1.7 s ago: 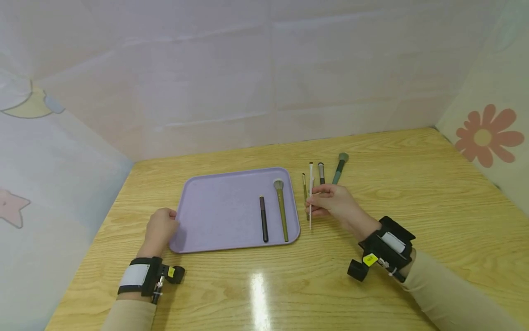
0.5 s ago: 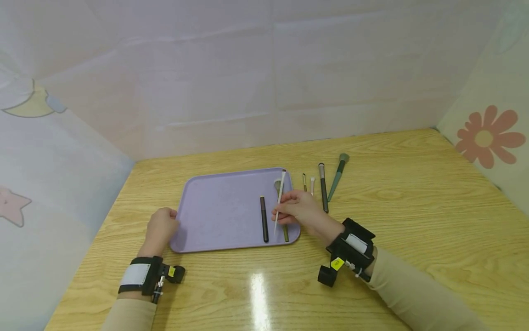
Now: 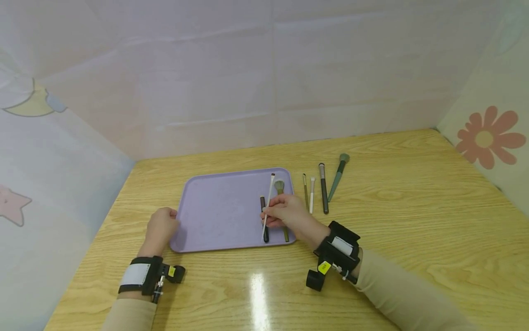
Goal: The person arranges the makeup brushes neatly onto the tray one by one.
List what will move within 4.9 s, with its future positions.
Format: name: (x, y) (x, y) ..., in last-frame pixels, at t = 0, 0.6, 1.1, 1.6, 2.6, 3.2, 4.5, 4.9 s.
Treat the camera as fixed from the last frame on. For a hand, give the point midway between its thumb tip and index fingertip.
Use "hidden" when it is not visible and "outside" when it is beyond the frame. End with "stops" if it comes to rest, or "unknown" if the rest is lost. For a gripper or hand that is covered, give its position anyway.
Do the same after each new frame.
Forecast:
long thin white makeup brush: (268, 206) (256, 210) (249, 210) (247, 214) stops
right hand: (271, 210) (259, 211) (253, 211) (250, 212) (251, 219) (249, 218) (295, 188) (307, 188)

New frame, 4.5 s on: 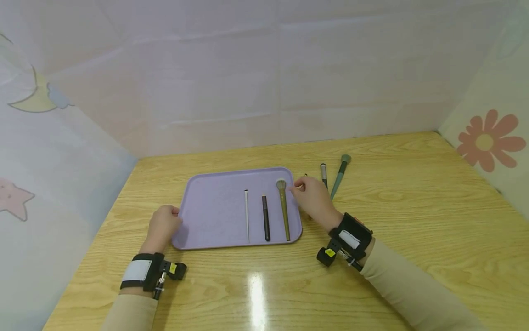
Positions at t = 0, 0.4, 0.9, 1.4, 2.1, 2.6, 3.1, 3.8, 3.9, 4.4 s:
right hand: (298, 187) (309, 187) (316, 187) (321, 186) (336, 183) (342, 183) (343, 182) (344, 181) (346, 181) (347, 177)

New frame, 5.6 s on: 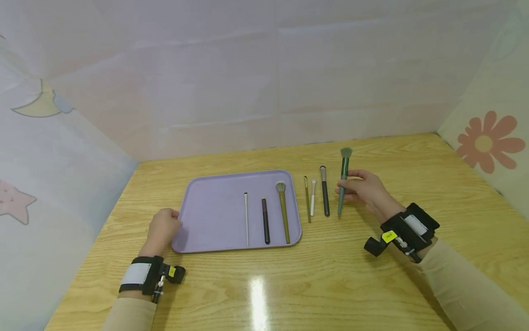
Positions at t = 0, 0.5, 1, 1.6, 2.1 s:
large dark green makeup brush: (343, 182) (341, 184) (334, 186) (326, 186) (321, 187)
right hand: (350, 177) (347, 178) (339, 181) (332, 183) (326, 184)

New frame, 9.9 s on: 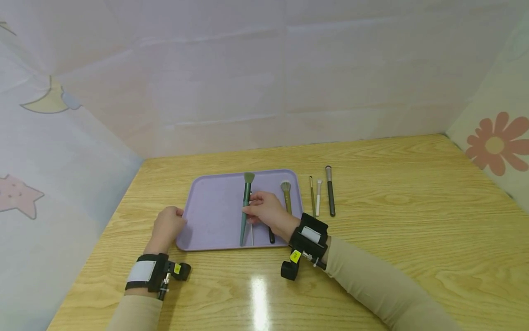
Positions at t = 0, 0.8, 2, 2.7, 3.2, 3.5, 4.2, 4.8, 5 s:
large dark green makeup brush: (246, 209) (235, 211) (218, 215) (210, 216) (204, 216) (203, 216) (196, 215) stops
right hand: (249, 206) (239, 209) (221, 215) (214, 215) (208, 214) (206, 214) (199, 214) (197, 218) (196, 218)

